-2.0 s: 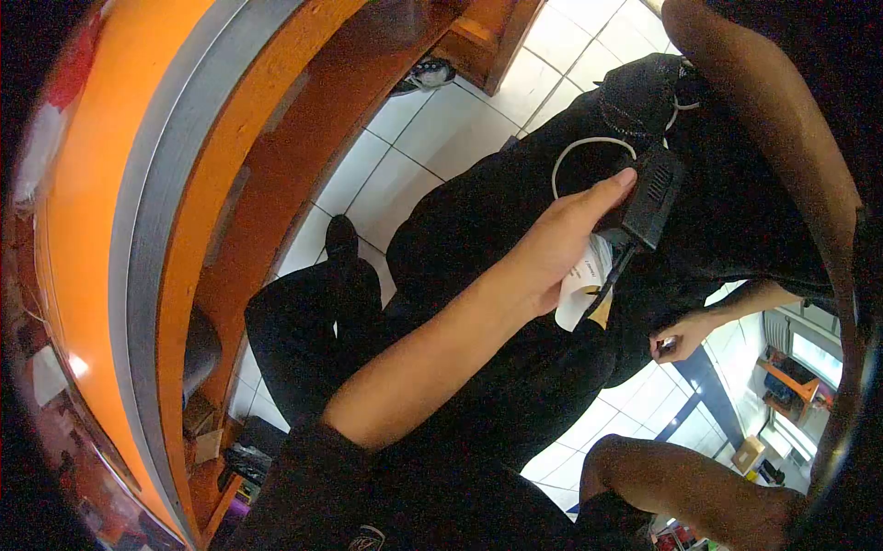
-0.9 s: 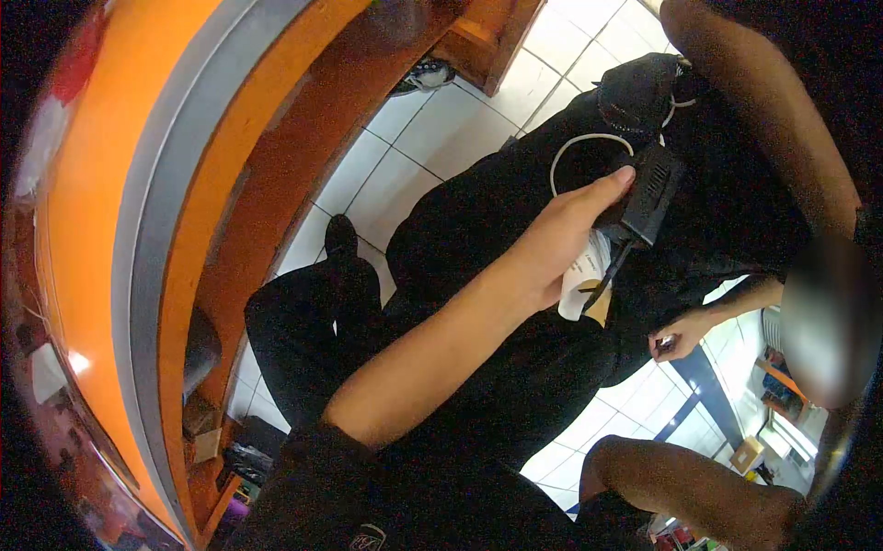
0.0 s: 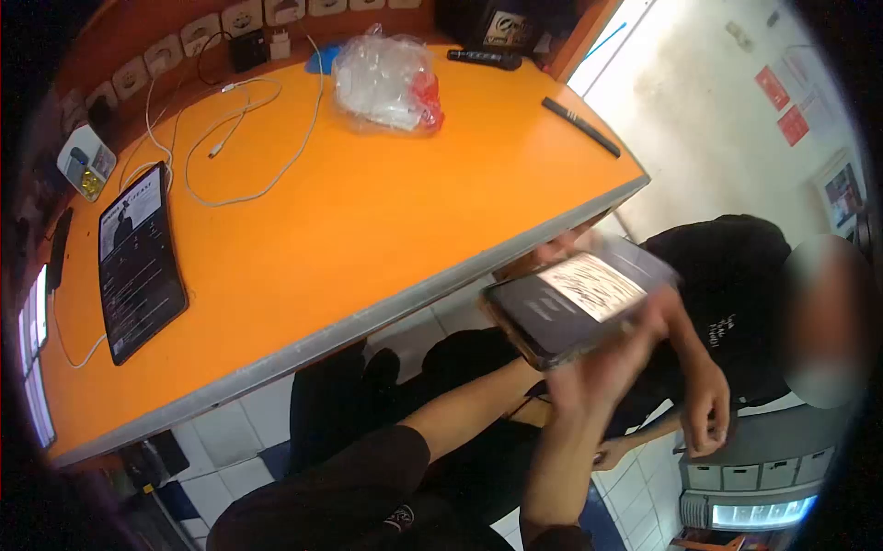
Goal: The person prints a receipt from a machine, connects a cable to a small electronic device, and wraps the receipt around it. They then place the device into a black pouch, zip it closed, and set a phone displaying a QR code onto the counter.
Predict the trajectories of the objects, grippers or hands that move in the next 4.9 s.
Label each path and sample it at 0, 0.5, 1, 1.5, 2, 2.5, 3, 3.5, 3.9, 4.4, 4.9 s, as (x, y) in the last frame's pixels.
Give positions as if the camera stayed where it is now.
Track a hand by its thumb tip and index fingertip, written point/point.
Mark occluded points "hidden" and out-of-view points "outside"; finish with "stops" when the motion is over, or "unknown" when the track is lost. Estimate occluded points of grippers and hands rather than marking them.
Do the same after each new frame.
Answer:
black smartphone showing a QR code: (582, 298) (463, 211) (465, 152) stops
white paper receipt: hidden hidden hidden (554, 369) (552, 371) (401, 441) (278, 513) (305, 443) (317, 416) hidden hidden
small black electronic device with cable: hidden hidden hidden (602, 347) (600, 349) (643, 296) stops
left hand: (598, 325)/(586, 342) (592, 327)/(584, 351) (591, 337)/(584, 348) (584, 330)/(578, 341) (583, 333)/(570, 340) (436, 399)/(431, 385) (262, 471)/(259, 461) (299, 401)/(299, 398) (302, 377)/(299, 384) (295, 399)/(286, 398) (323, 374)/(317, 379)
right hand: (673, 301)/(608, 242) (502, 164)/(458, 171) (600, 357)/(590, 330) (527, 512)/(530, 507) (531, 515)/(538, 509) (554, 520)/(566, 511) (429, 504)/(429, 488) (498, 407)/(504, 404) (499, 398)/(515, 395) (537, 406)/(552, 398) (529, 399)/(548, 401)

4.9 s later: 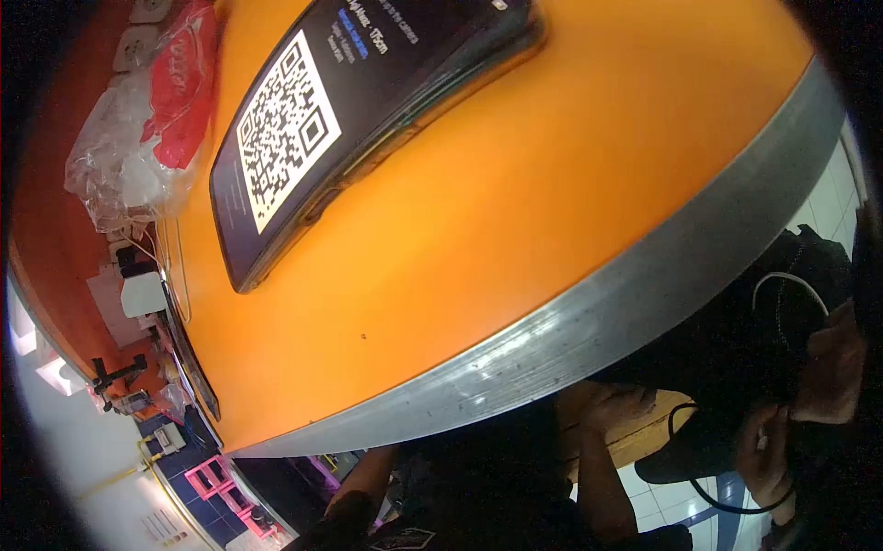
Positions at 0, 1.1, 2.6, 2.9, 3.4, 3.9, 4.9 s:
white paper receipt: hidden (501, 390) hidden (618, 404) (618, 404) (620, 409) (619, 430)
left hand: (387, 370)/(389, 369) (520, 341)/(512, 328) (686, 383)/(696, 370) (660, 387)/(666, 375) (661, 391)/(666, 376) (663, 396)/(667, 383) (659, 420)/(665, 405)
right hand: (662, 384)/(688, 390) (613, 383)/(644, 379) stops

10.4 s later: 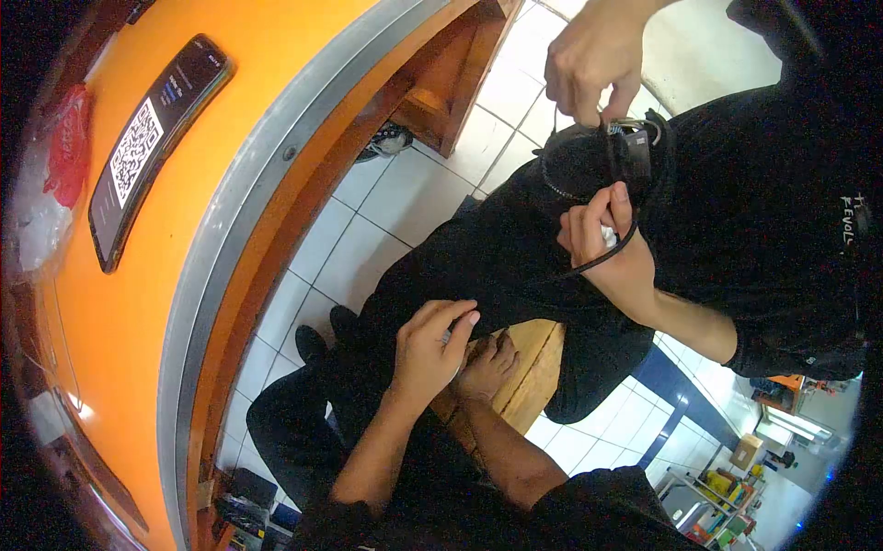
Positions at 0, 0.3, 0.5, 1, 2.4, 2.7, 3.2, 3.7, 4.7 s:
white paper receipt: (450, 340) hidden hidden hidden hidden hidden hidden (450, 398) (446, 437)
left hand: (472, 313)/(468, 301) (470, 312)/(467, 300) (470, 311)/(468, 300) (469, 313)/(466, 302) (472, 314)/(469, 303) (474, 313)/(471, 302) (482, 314)/(479, 302) (474, 336)/(470, 323) (464, 382)/(462, 370)

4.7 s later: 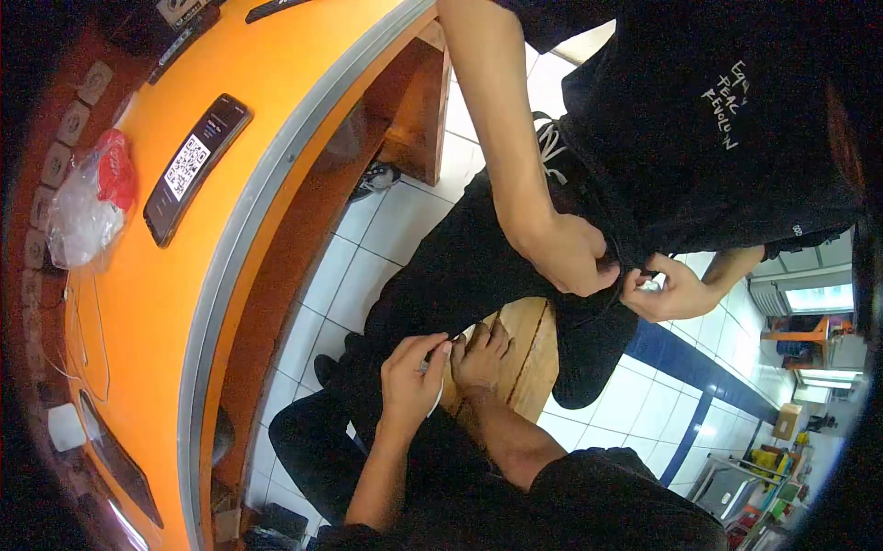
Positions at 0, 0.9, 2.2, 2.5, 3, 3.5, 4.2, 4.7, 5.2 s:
white paper receipt: (436, 397) (424, 414) (442, 409) (420, 431) (415, 411) stops
left hand: (445, 343)/(442, 333) (434, 359)/(431, 349) (479, 358)/(473, 329) (434, 387)/(430, 373) (422, 369)/(424, 361) stops

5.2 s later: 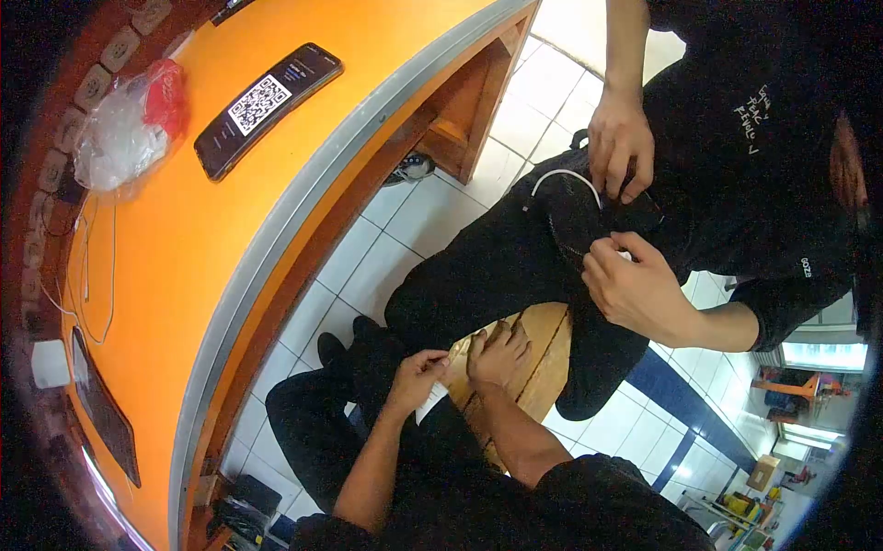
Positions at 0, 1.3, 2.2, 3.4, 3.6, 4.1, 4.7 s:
white paper receipt: (430, 401) (432, 402) (432, 401) (433, 402) (433, 403) (431, 405) (401, 367)
left hand: (447, 358)/(448, 351) (449, 360)/(445, 354) (449, 359)/(445, 353) (450, 360)/(446, 354) (449, 360)/(446, 354) (443, 362)/(442, 353) (392, 332)/(397, 332)

